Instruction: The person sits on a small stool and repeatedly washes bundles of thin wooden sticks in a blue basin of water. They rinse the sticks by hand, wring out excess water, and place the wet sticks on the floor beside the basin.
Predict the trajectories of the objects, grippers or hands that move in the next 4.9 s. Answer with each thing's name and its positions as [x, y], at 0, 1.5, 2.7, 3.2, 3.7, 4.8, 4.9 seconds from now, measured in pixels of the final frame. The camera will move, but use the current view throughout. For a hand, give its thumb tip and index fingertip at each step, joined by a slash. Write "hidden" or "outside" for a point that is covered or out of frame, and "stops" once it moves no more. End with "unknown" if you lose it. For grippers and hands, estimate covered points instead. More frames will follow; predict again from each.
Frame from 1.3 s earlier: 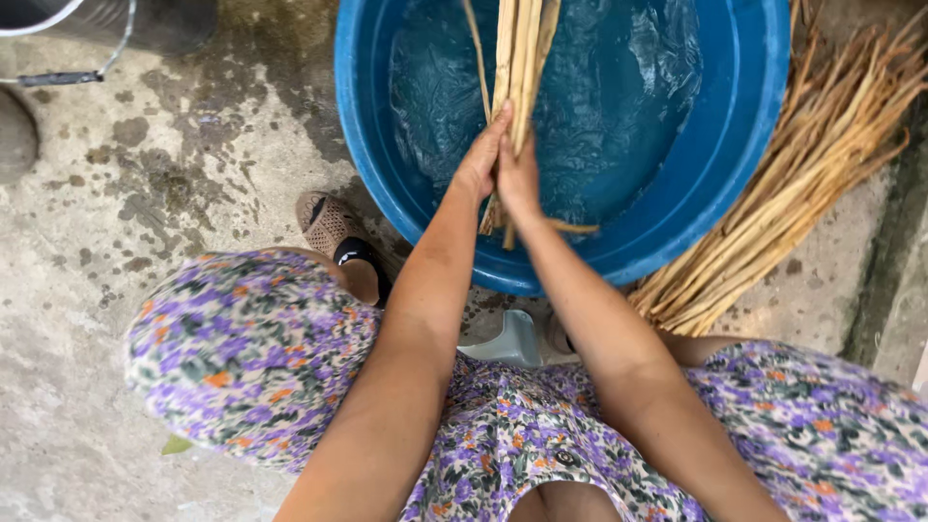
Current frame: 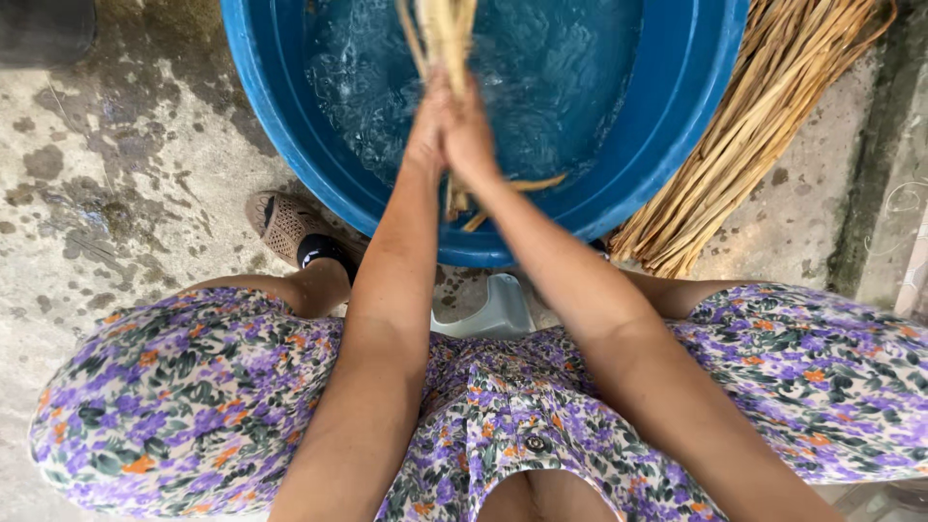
small bundle of thin tan sticks: [451, 73] [520, 86] [478, 72] [491, 44] [471, 24] [539, 37] [514, 33]
right hand: [435, 69]/[467, 38] [531, 74]/[536, 48] [505, 98]/[513, 67] [507, 58]/[524, 38] [491, 78]/[486, 88] [508, 76]/[536, 76] [481, 66]/[496, 65]

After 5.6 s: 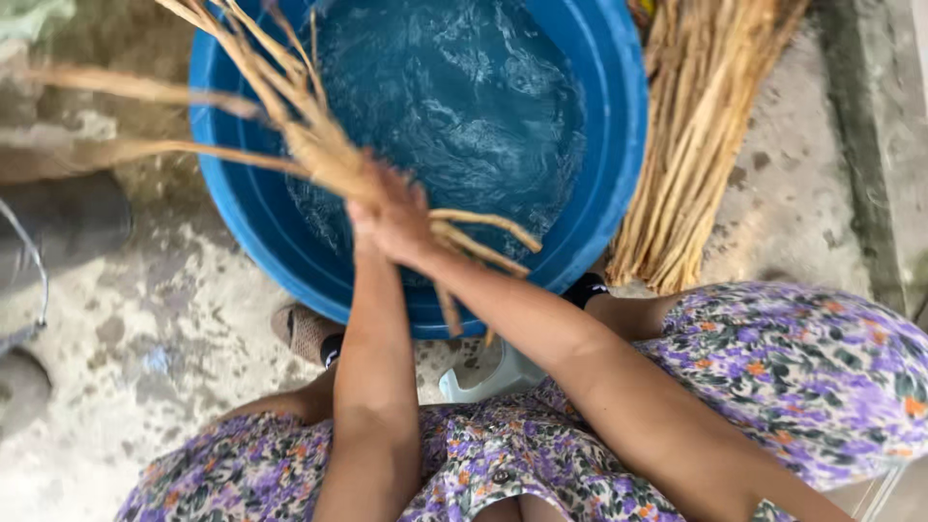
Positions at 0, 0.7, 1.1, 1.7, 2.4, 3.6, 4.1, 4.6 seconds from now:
small bundle of thin tan sticks: [341, 167] [434, 160] [407, 169] [378, 174] [461, 173] [451, 201] [441, 213] [409, 180]
left hand: [351, 177]/[382, 141] [487, 206]/[467, 195] [373, 142]/[423, 139] [350, 141]/[396, 132] [495, 201]/[490, 217] [436, 146]/[454, 138] [417, 146]/[440, 147] unknown
right hand: [347, 190]/[364, 139] [394, 154]/[406, 120] [385, 136]/[408, 114] [369, 158]/[372, 132] [431, 128]/[431, 131] [431, 123]/[435, 136] [396, 137]/[398, 145] [485, 68]/[471, 71]

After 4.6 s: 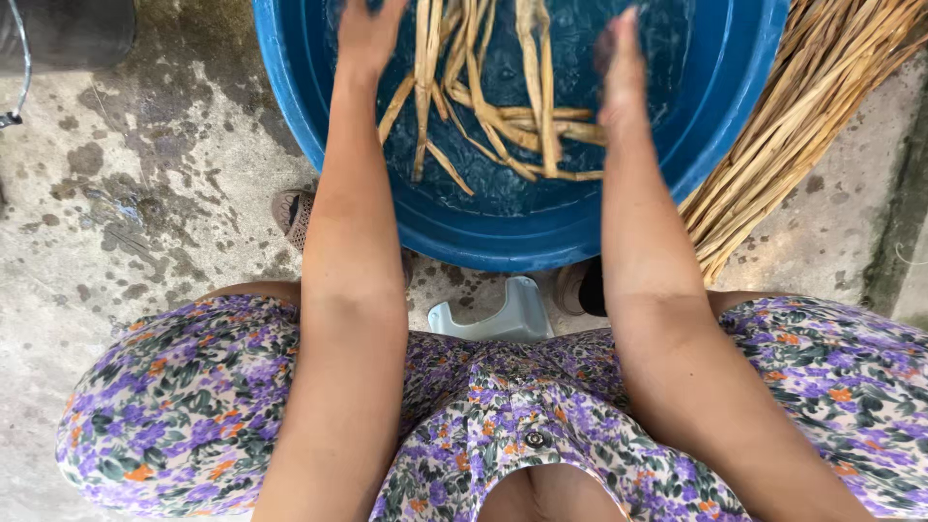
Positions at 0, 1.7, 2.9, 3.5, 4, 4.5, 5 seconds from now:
small bundle of thin tan sticks: [478, 87] [481, 94] [503, 103] [486, 107] [445, 92] [474, 90] [487, 99]
right hand: outside [501, 32]/[510, 8] [499, 197]/[515, 179] [495, 131]/[493, 129] [504, 133]/[506, 153] [533, 126]/[540, 160] [483, 135]/[481, 149]

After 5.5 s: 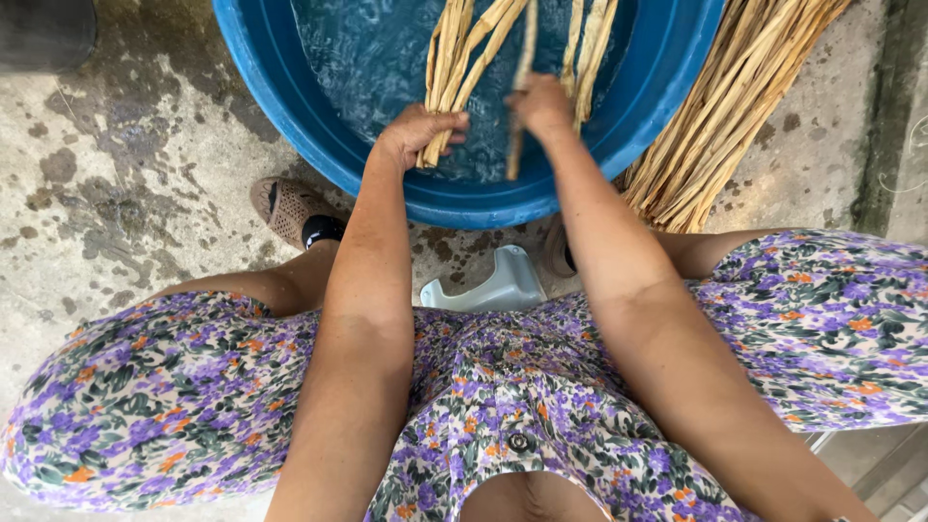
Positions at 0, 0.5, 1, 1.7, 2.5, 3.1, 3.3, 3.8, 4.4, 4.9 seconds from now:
small bundle of thin tan sticks: [457, 65] [446, 67] [442, 63] [461, 65] [513, 51] [410, 64] [488, 88] [384, 65] [399, 73] [493, 92]
left hand: [473, 114]/[468, 116] [465, 126]/[460, 121] [470, 111]/[462, 105] [475, 120]/[471, 107] [495, 164]/[472, 146] [436, 161]/[420, 182] [475, 207]/[451, 203] [410, 132]/[416, 165] [384, 170]/[387, 198] [474, 216]/[456, 218]
right hand: [500, 96]/[506, 91] [499, 92]/[516, 85] [568, 40]/[606, 28] [473, 73]/[472, 81] outside [372, 56]/[374, 67] outside/[474, 5] [358, 41]/[347, 54] outside outside

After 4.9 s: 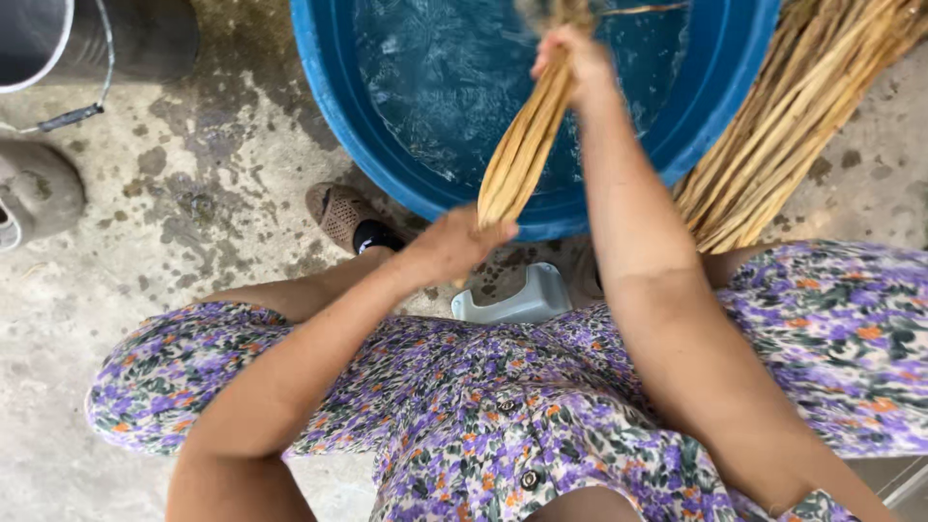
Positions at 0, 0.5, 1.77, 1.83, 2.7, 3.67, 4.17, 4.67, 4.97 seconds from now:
small bundle of thin tan sticks: [536, 116] [490, 40] [521, 47] [492, 34] [515, 49] outside [689, 121] [757, 199] [784, 180]
left hand: [509, 231]/[492, 232] [456, 130]/[444, 130] [504, 156]/[491, 168] [490, 126]/[482, 153] [474, 121]/[476, 124] unknown
right hand: [543, 16]/[535, 28] [519, 90]/[537, 88] unknown

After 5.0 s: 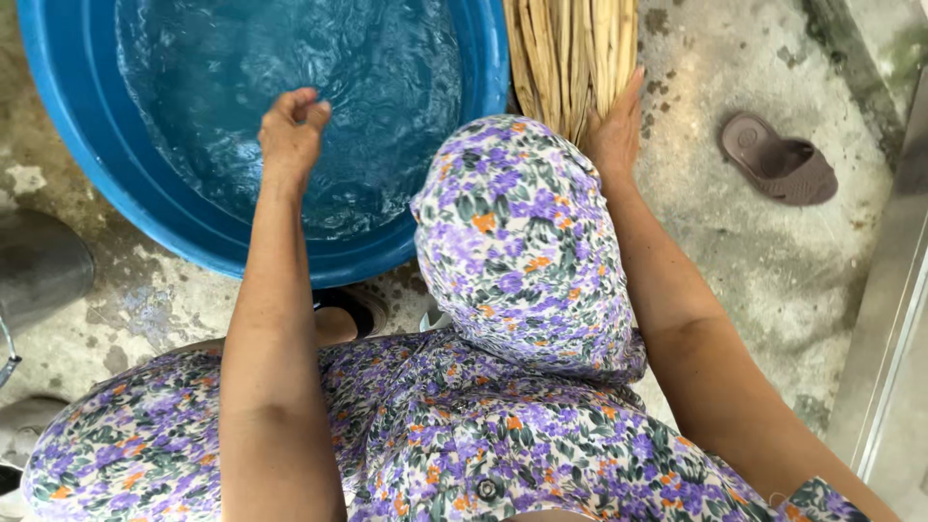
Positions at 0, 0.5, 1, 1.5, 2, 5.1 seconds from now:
round blue plastic basin: [268, 87] [295, 98] [250, 107] [271, 92] [225, 117] [126, 117]
left hand: [325, 108]/[311, 95] [125, 126]/[100, 115] [137, 236]/[101, 228] [179, 224]/[188, 226] [116, 226]/[139, 243] outside
right hand: [586, 107]/[649, 65] [600, 110]/[639, 72] outside outside outside [705, 77]/[714, 61]

